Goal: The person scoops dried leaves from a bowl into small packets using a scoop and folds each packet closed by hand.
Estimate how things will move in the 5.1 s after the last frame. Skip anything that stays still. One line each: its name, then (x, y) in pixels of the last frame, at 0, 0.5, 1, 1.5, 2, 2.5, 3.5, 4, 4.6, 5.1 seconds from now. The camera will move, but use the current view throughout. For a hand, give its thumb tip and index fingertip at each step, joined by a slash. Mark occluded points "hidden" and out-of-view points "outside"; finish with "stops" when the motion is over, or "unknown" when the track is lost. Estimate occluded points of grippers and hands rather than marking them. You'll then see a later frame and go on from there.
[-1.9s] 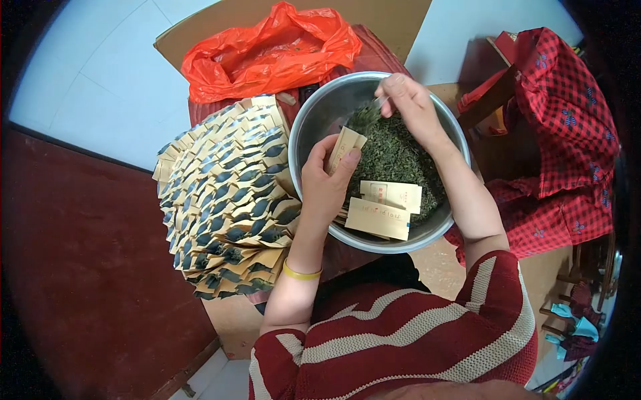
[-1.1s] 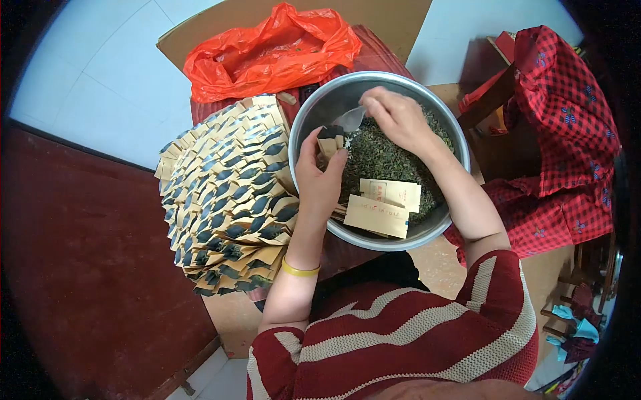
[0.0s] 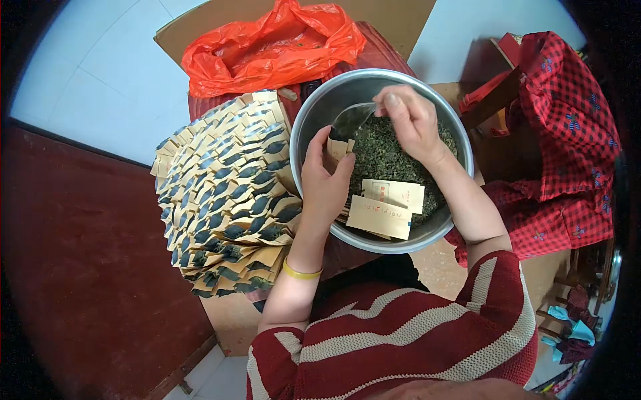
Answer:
clear plastic scoop: (351, 118) (352, 115) hidden hidden hidden hidden (359, 141) stops
kraft paper packet: (339, 149) (340, 149) (347, 148) (363, 154) (364, 154) (336, 130) hidden hidden hidden hidden
kraft paper packet: (380, 217) (380, 217) (380, 217) (380, 217) (380, 217) (380, 217) (379, 216) (375, 153) (336, 148) (336, 154)
left hand: (351, 157)/(332, 128) (352, 156)/(334, 128) (361, 159)/(350, 132) (375, 170)/(366, 153) (380, 167)/(368, 153) (379, 169)/(364, 145) (345, 145)/(345, 128) (389, 171)/(364, 126) (339, 147)/(345, 134) (342, 146)/(351, 135)
right hand: (390, 96)/(378, 97) (383, 103)/(376, 100) (365, 148)/(359, 136) (366, 172)/(359, 161) (370, 163)/(360, 156) (360, 121)/(358, 112) (376, 206)/(376, 200) (347, 141)/(326, 132) (354, 108)/(343, 101) (356, 139)/(341, 129)

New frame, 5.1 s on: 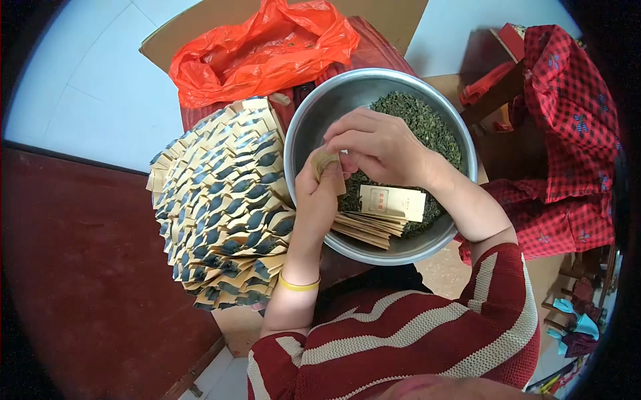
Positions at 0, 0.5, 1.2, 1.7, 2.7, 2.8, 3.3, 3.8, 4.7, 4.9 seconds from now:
clear plastic scoop: (354, 152) (354, 152) (354, 152) (354, 152) hidden hidden (353, 151) (334, 138) (338, 170) (336, 181)
kraft paper packet: (330, 168) (320, 176) (342, 152) (333, 156) (340, 159) (339, 156) (326, 151) (322, 149) (317, 150) (316, 151)
left hand: (335, 160)/(344, 147) (310, 154)/(315, 136) (361, 168)/(317, 131) (347, 166)/(332, 139) (343, 163)/(341, 145) (341, 163)/(336, 142) (341, 164)/(324, 135) (342, 165)/(318, 134) (338, 163)/(314, 135) (337, 163)/(312, 136)
right hand: (350, 153)/(333, 144) (350, 197)/(309, 170) (347, 158)/(343, 143) (359, 137)/(343, 125) (356, 163)/(347, 160) (357, 156)/(349, 154) (369, 136)/(358, 130) (360, 140)/(360, 136) (344, 162)/(345, 159) (336, 170)/(342, 175)

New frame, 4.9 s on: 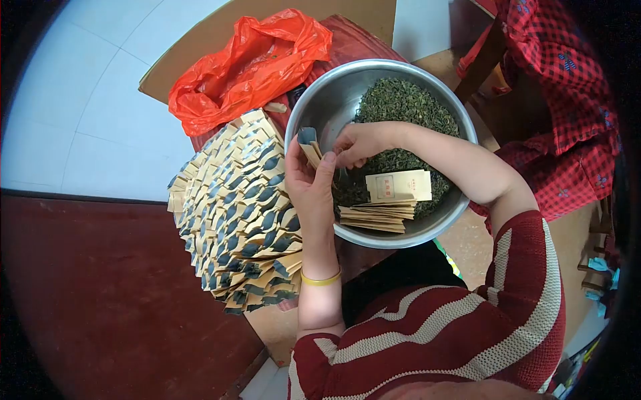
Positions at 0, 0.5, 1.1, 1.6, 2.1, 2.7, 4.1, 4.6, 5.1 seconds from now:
clear plastic scoop: (340, 173) (338, 109) (338, 139) (350, 145) (345, 135) (336, 129) (344, 144) stops
kraft paper packet: (311, 147) (325, 153) (333, 159) (325, 156) (326, 155) (333, 160) (332, 161) (332, 157) (350, 164)
left hand: (330, 154)/(303, 134) (344, 158)/(312, 135) (353, 161)/(324, 134) (346, 157)/(320, 136) (347, 157)/(321, 136) (352, 159)/(325, 137) (336, 161)/(305, 138) (351, 158)/(335, 137) (365, 170)/(362, 158)
right hand: (336, 162)/(344, 167) (345, 62)/(345, 82) (340, 123)/(342, 116) (343, 129)/(350, 125) (337, 103)/(346, 113) (341, 116)/(344, 110) (349, 138)/(340, 132) (349, 148)/(348, 141) (356, 175)/(355, 164)

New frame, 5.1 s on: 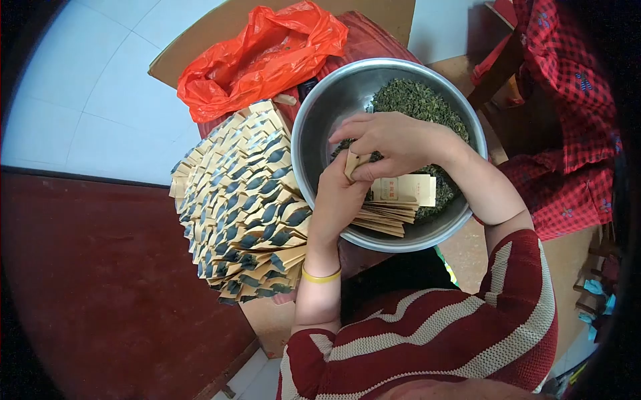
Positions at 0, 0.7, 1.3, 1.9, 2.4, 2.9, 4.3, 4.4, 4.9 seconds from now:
clear plastic scoop: (351, 143) (351, 143) (351, 143) (351, 143) (351, 143) (359, 146) (366, 161) (368, 165) (368, 134)
kraft paper packet: (356, 163) (344, 161) (346, 158) (345, 122) (284, 281) hidden hidden hidden hidden
left hand: (371, 171)/(369, 158) (362, 156)/(365, 159) (358, 154)/(363, 149) (336, 145)/(347, 145) (372, 164)/(358, 150) (351, 153)/(344, 139) (395, 195)/(392, 198) (395, 197)/(393, 199) (387, 189)/(390, 190)
right hand: (361, 175)/(361, 164) (359, 161)/(359, 148) (360, 150)/(354, 138) (356, 108)/(360, 104) (301, 265)/(295, 259) (346, 126)/(344, 123) (357, 130)/(361, 129) (357, 144)/(361, 142) (356, 164)/(361, 164)

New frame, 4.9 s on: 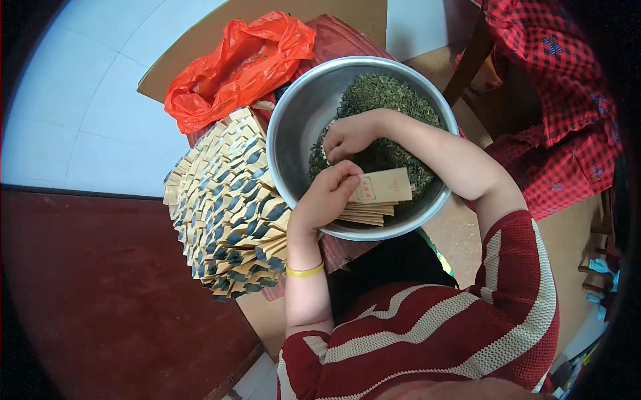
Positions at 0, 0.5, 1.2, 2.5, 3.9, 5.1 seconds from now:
clear plastic scoop: (336, 129) (328, 90) (339, 90) hidden (312, 105) (322, 131)
kraft paper packet: (382, 186) (330, 144) (325, 142) (316, 147) (307, 149) (303, 154)
left hand: (358, 179)/(362, 180) (311, 153)/(319, 149) (304, 152)/(314, 148) (333, 156)/(295, 130) (323, 156)/(296, 130) (318, 154)/(295, 134)
right hand: (329, 159)/(335, 159) (332, 47)/(338, 68) (339, 41)/(347, 64) (309, 115)/(320, 109) (321, 66)/(325, 82) (315, 112)/(324, 111)

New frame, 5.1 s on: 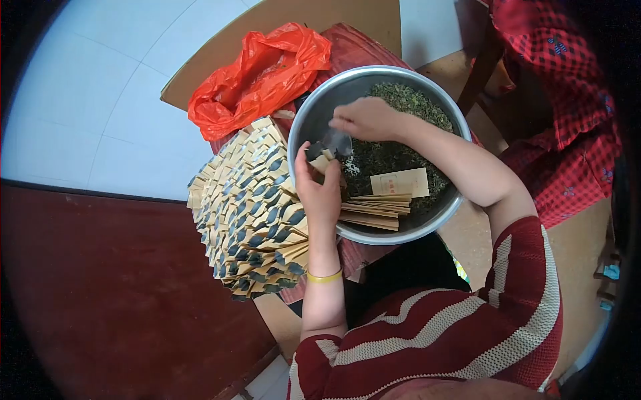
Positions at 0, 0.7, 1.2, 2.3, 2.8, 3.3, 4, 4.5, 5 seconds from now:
clear plastic scoop: (339, 141) (330, 124) (345, 122) hidden (308, 220) (308, 220) (342, 151) (343, 143) hidden
kraft paper packet: (322, 162) (324, 161) (327, 163) (345, 160) (330, 149) (293, 258) hidden hidden hidden
pair of kraft paper packets: (400, 183) (400, 183) (400, 183) (400, 183) (400, 183) (403, 184) (409, 184) (403, 174) (348, 169)
left hand: (336, 162)/(314, 143) (335, 162)/(313, 143) (340, 163)/(317, 143) (356, 167)/(349, 151) (340, 159)/(328, 149) (415, 250)/(415, 244) (396, 187)/(389, 172) (387, 184)/(383, 180) (335, 168)/(333, 158)
right hand: (333, 122)/(341, 120) (332, 93)/(337, 100) (336, 112)/(337, 109) (347, 178)/(340, 177) (338, 134)/(342, 136) (302, 244)/(295, 236) (360, 148)/(354, 142) (358, 142)/(359, 139) (354, 127)/(351, 123)

